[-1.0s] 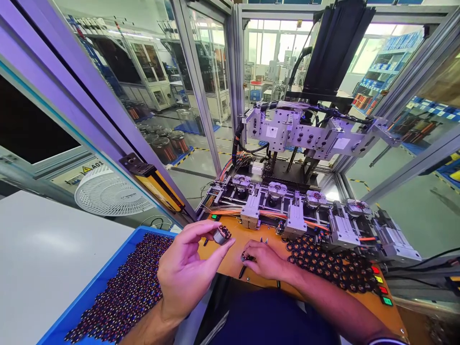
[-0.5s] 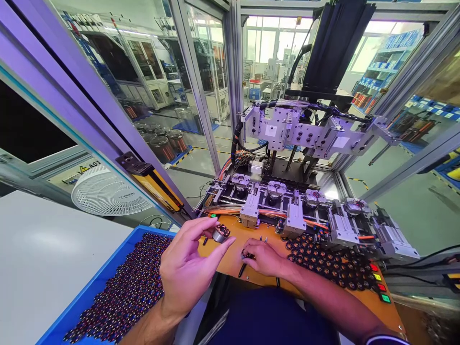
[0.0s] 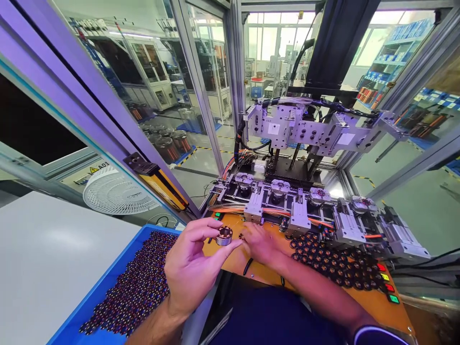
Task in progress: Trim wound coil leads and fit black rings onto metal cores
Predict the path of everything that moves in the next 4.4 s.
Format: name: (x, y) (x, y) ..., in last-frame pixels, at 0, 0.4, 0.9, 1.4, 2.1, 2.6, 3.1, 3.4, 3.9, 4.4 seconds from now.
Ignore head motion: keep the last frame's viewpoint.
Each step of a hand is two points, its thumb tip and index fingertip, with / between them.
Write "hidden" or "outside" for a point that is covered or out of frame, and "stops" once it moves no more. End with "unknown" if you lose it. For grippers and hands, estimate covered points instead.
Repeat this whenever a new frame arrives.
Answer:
copper-wound stator: (224, 236) (243, 237) (251, 244) (251, 245) (250, 246) (250, 247) (250, 244) (254, 240) (254, 248) (254, 253)
left hand: (232, 240)/(219, 235) (246, 242)/(240, 233) (242, 246)/(248, 246) (242, 247)/(250, 246) (238, 249)/(250, 250) (238, 251)/(246, 249) (238, 249)/(247, 247) (245, 255)/(245, 231) (252, 257)/(254, 243) (255, 263)/(252, 247)
right hand: (241, 239)/(240, 234) (237, 266)/(243, 233) (255, 254)/(258, 248) (256, 256)/(256, 250) (259, 258)/(254, 254) (262, 260)/(253, 257) (264, 258)/(251, 253) (273, 265)/(262, 255) (270, 276)/(263, 273) (268, 269)/(265, 270)

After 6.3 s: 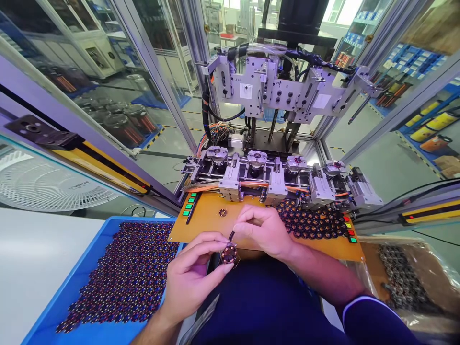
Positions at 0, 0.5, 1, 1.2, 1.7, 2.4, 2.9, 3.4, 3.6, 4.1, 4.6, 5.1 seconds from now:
copper-wound stator: (229, 254) (215, 250) (210, 240) (209, 240) (210, 224) (214, 216) stops
copper-wound stator: (297, 161) (297, 161) (297, 161) (297, 161) (297, 161) (297, 161) (297, 161) (268, 166) (208, 204) (212, 223) stops
copper-wound stator: (336, 166) (336, 166) (336, 166) (336, 166) (336, 166) (338, 165) (330, 169) (339, 162) (300, 189) (221, 222) stops
metal core with black ring: hidden hidden hidden hidden hidden hidden hidden hidden hidden hidden (281, 219) (256, 233)
left hand: (230, 260)/(228, 250) (217, 257)/(212, 245) (206, 237)/(214, 237) (203, 236)/(214, 240) (215, 224)/(211, 226) (290, 165)/(290, 159) (294, 166)/(294, 163) (270, 171)/(268, 171) (211, 210)/(210, 212) (214, 229)/(208, 226) (229, 224)/(223, 211) (255, 240)/(260, 228)
right hand: (232, 228)/(236, 231) (255, 230)/(254, 226) (260, 234)/(258, 234) (259, 233)/(257, 233) (277, 229)/(274, 230) (335, 166)/(336, 162) (329, 169)/(329, 165) (338, 162)/(338, 164) (303, 190)/(298, 191) (240, 226)/(238, 226) (278, 227)/(274, 225) (260, 241)/(257, 237)

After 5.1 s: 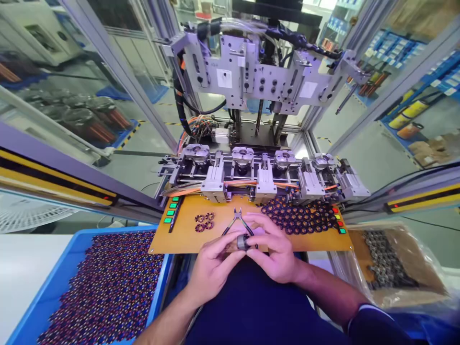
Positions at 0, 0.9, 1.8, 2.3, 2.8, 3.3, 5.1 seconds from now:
metal core with black ring: (242, 242) (194, 144) (192, 147) (191, 148) (193, 148) stops
left hand: (243, 248)/(248, 234) (212, 222)/(195, 207) (212, 224)/(197, 209) (209, 224)/(195, 211) (201, 158)/(200, 148) (214, 193)/(212, 175) (207, 221)/(194, 209)
right hand: (248, 250)/(244, 247) (193, 146)/(192, 150) (195, 147)/(196, 151) (208, 152)/(193, 152) (270, 211)/(258, 198) (281, 230)/(276, 228) unknown

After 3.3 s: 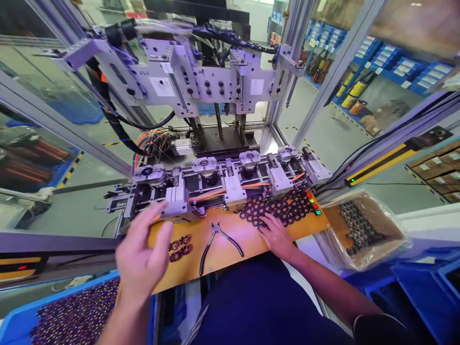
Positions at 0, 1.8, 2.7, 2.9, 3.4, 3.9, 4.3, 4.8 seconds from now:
metal core with black ring: (262, 223) hidden (204, 162) stops
metal core with black ring: hidden hidden hidden hidden (257, 217) (227, 253) (245, 178) (249, 153)
left hand: (172, 221)/(166, 201) (182, 247)/(163, 238) (201, 187)/(199, 173) (211, 176)/(210, 163) (216, 219)/(211, 200) (231, 258)/(233, 241) (196, 256)/(179, 237) unknown

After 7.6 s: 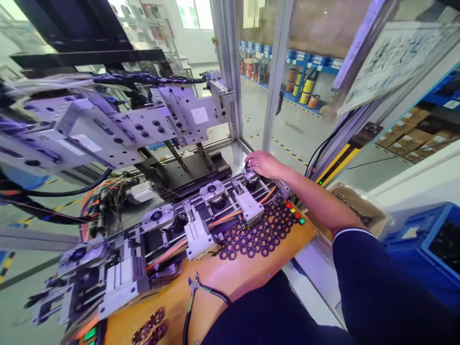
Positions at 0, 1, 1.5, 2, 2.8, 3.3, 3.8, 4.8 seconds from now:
right hand: (249, 167)/(247, 170) (263, 172)/(249, 173) (265, 174)/(252, 172) (302, 209)/(303, 210) (300, 208)/(302, 211) (299, 210)/(302, 220) (301, 214)/(300, 214) outside

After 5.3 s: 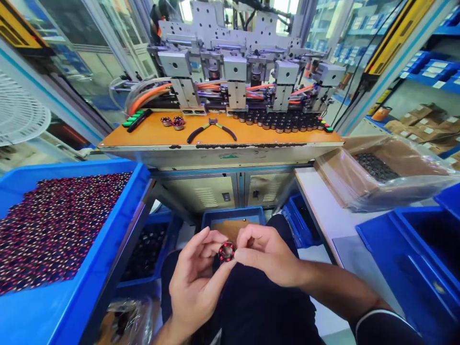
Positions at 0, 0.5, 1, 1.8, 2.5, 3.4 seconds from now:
copper-wound stator: (226, 251) (232, 251) (235, 260) (248, 282) (242, 282) (238, 285)
left hand: (230, 260)/(204, 231) (232, 256)/(216, 226) (236, 268)/(234, 251) (251, 294)/(253, 270) (246, 293)/(245, 274) (245, 306)/(245, 270)
right hand: (231, 259)/(242, 258) (244, 247)/(251, 252) (244, 246)/(253, 252) (238, 283)/(237, 275) (248, 274)/(251, 274) (252, 281)/(254, 289)

